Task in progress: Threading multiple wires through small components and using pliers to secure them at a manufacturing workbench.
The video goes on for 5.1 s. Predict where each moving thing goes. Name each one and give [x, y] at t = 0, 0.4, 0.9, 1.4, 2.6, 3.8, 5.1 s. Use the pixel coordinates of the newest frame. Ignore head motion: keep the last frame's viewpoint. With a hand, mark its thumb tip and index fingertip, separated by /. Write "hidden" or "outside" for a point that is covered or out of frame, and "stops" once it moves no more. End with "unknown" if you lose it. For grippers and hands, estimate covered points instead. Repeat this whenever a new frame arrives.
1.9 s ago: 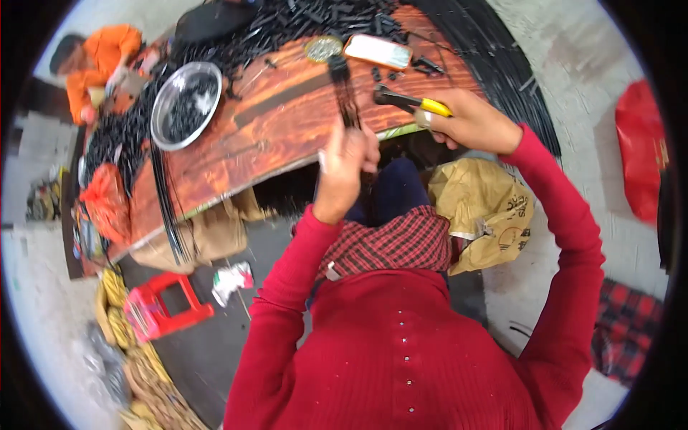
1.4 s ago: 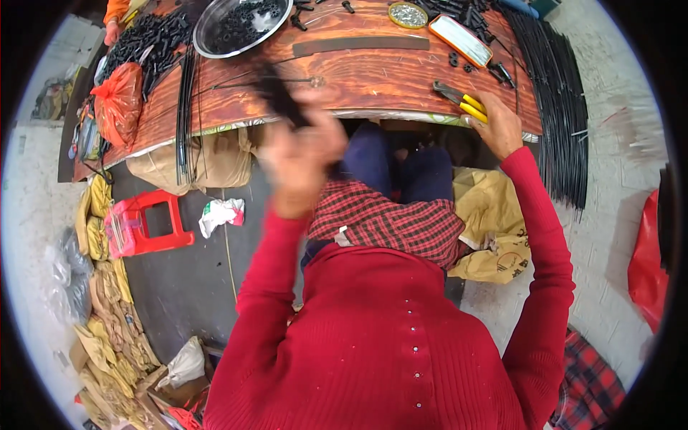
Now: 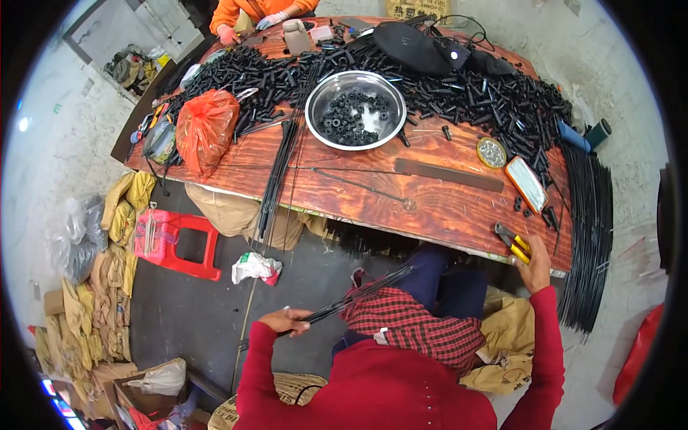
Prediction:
yellow-handled pliers: [513, 242] [513, 246] [505, 236] [501, 226] [509, 231] stops
black wire bundle with plastic hub: [333, 309] [273, 207] [251, 168] [256, 169] [276, 181] stops
bunch of thin black wires: hidden hidden hidden hidden hidden [579, 251] [633, 247]
left hand: [312, 326]/[317, 323] [257, 273]/[262, 265] [248, 147]/[240, 141] [266, 149]/[254, 136] [457, 227]/[455, 216] [459, 245]/[460, 240] [477, 248]/[477, 245]
right hand: [519, 260]/[525, 238] [515, 263]/[523, 242] [503, 251]/[514, 231] [500, 244]/[511, 226] [578, 261]/[580, 264] [565, 254]/[570, 256] [631, 251]/[626, 242]

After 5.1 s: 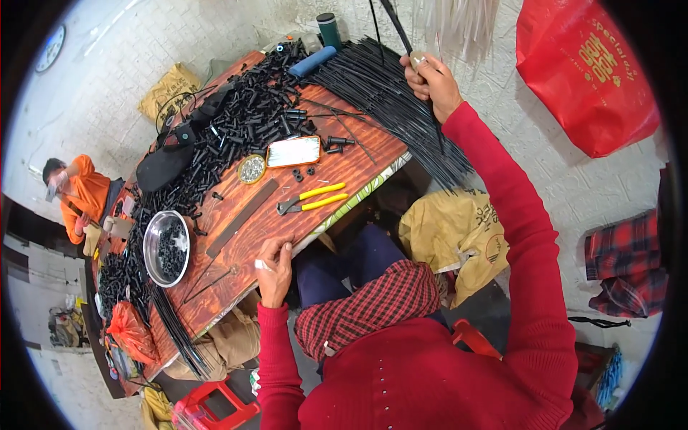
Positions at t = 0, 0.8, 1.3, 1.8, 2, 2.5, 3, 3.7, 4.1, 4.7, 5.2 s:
bunch of thin black wires: [411, 56] [235, 141] [279, 240] [316, 259] [319, 266] [323, 267] [328, 271] [333, 274] [332, 275] [331, 283] [335, 275]
left hand: [288, 244]/[291, 240] [331, 283]/[337, 276] [401, 342]/[412, 325] [354, 301]/[358, 289] [348, 290]/[353, 286] [352, 288]/[356, 279] [355, 288]/[359, 282] [353, 290]/[356, 283] [352, 290]/[352, 284] [346, 291]/[357, 288] [351, 289]/[361, 276]
right hand: [413, 61]/[401, 64] [292, 203]/[277, 192] [407, 277]/[397, 269] [374, 289]/[366, 280] [377, 296]/[371, 290] [378, 300]/[386, 300] [389, 290]/[390, 289] [390, 303]/[390, 298] [385, 303]/[385, 296] [395, 294]/[396, 289] [379, 308]/[380, 304]

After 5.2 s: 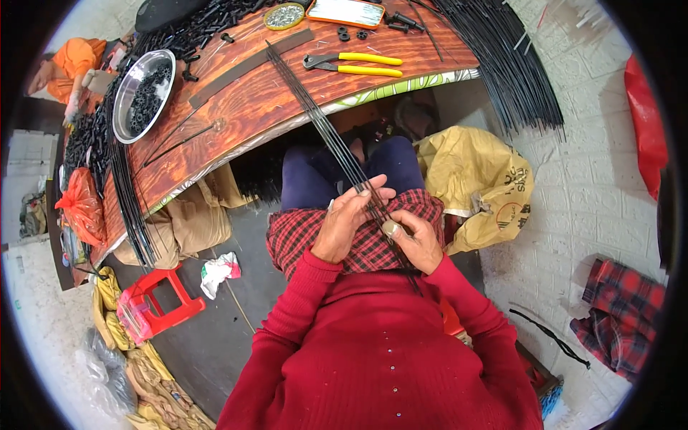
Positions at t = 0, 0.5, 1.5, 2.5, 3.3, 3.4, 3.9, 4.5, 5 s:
bunch of thin black wires: [349, 167] [349, 157] [337, 147] [333, 133] [331, 142] [328, 140] [329, 144] [335, 140] [337, 141]
left hand: [366, 190]/[381, 179] [347, 154]/[360, 141] [335, 139]/[345, 129] [344, 151]/[349, 141] [339, 154]/[344, 145] [340, 154]/[345, 145] [337, 154]/[342, 146] [349, 150]/[355, 140] [343, 148]/[349, 139]
right hand: [389, 226]/[388, 222] [392, 213]/[386, 220] [372, 199]/[366, 204] [406, 177]/[399, 174] [467, 43]/[472, 43] [469, 43]/[474, 44] [482, 29]/[481, 30] [443, 141]/[436, 136] [358, 144]/[357, 143]

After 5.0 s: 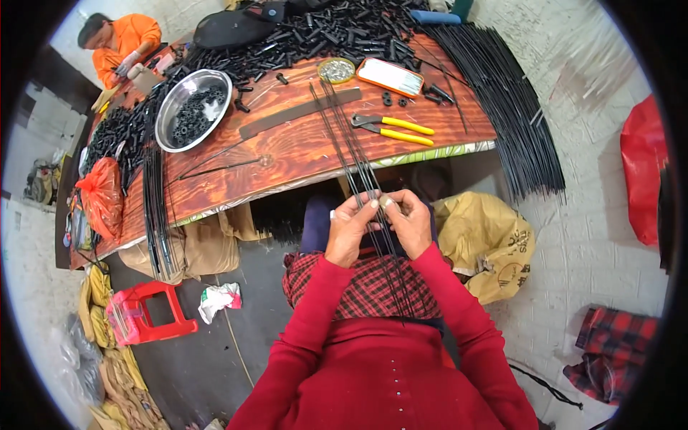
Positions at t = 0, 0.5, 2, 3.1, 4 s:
bunch of thin black wires: [368, 196] [361, 200] [354, 193] [359, 196] [346, 189]
left hand: [373, 203]/[378, 195] [365, 203]/[373, 194] [353, 189]/[360, 192] [357, 186]/[363, 176] [355, 194]/[359, 193]
right hand: [386, 200]/[385, 200] [376, 208]/[373, 206] [367, 211]/[366, 210] [366, 208]/[356, 211] [481, 100]/[484, 103]

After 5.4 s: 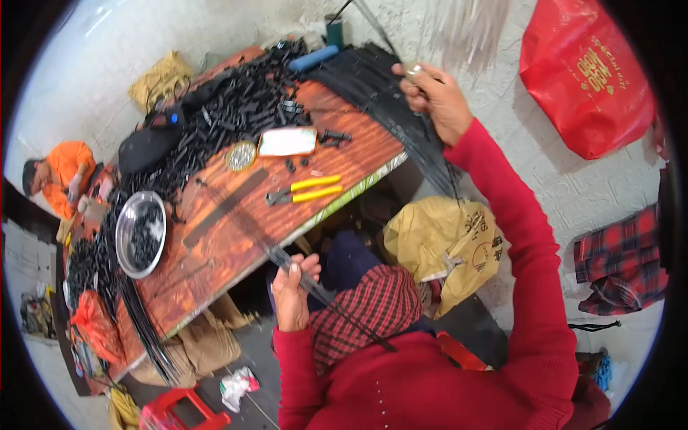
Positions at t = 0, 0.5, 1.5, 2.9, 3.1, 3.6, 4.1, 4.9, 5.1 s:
bunch of thin black wires: [292, 269] [296, 279] [302, 274] [295, 266] [291, 258] [292, 254] [300, 261] [286, 263] [289, 264]
few thin black wires: [409, 75] [376, 263] [328, 269] hidden hidden hidden hidden hidden hidden
left hand: [296, 264]/[301, 257] [298, 272]/[306, 265] [301, 266]/[310, 261] [289, 254]/[300, 249] [281, 244]/[293, 237] [282, 243]/[298, 238] [274, 269]/[264, 251] [286, 259]/[290, 239] [291, 262]/[295, 248]
right hand: [413, 71]/[398, 73] [383, 263]/[376, 268] [344, 275]/[340, 278] [310, 266]/[308, 259] [305, 261]/[303, 259] [303, 257]/[301, 267] [303, 262]/[301, 272] [293, 256]/[288, 279] [287, 264]/[287, 281]

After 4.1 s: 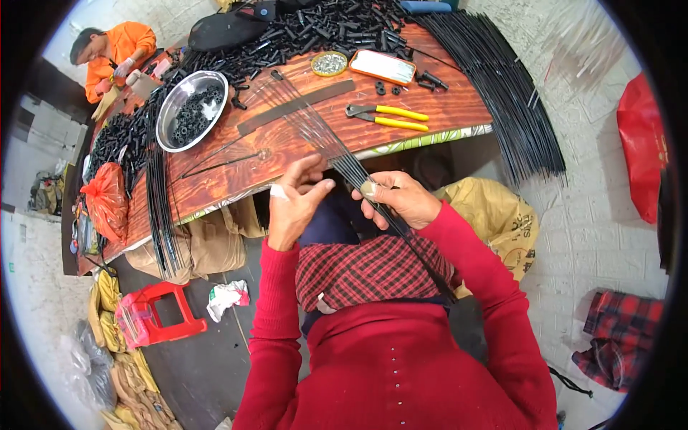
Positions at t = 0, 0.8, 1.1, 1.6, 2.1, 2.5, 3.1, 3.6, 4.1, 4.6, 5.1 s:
bunch of thin black wires: [363, 183] [353, 177] [355, 180] [369, 165] [315, 150] [307, 161] [325, 153] [310, 150] [306, 140] stops
left hand: [331, 183]/[325, 162] [353, 174]/[364, 155] [356, 179]/[364, 168] [358, 208]/[366, 208] [303, 111]/[311, 91] [298, 116]/[304, 109] [329, 188]/[336, 149] [329, 168]/[337, 125] [331, 162]/[340, 127] [336, 167]/[338, 119] [329, 169]/[329, 117]
right hand: [367, 185]/[358, 196] [366, 171]/[348, 194] [358, 177]/[347, 196] [380, 161]/[364, 182] [324, 161]/[318, 167] [345, 207]/[340, 211] [348, 194]/[343, 195] [351, 185]/[354, 167] [320, 170]/[305, 148] [336, 164]/[330, 147] [335, 167]/[323, 151]

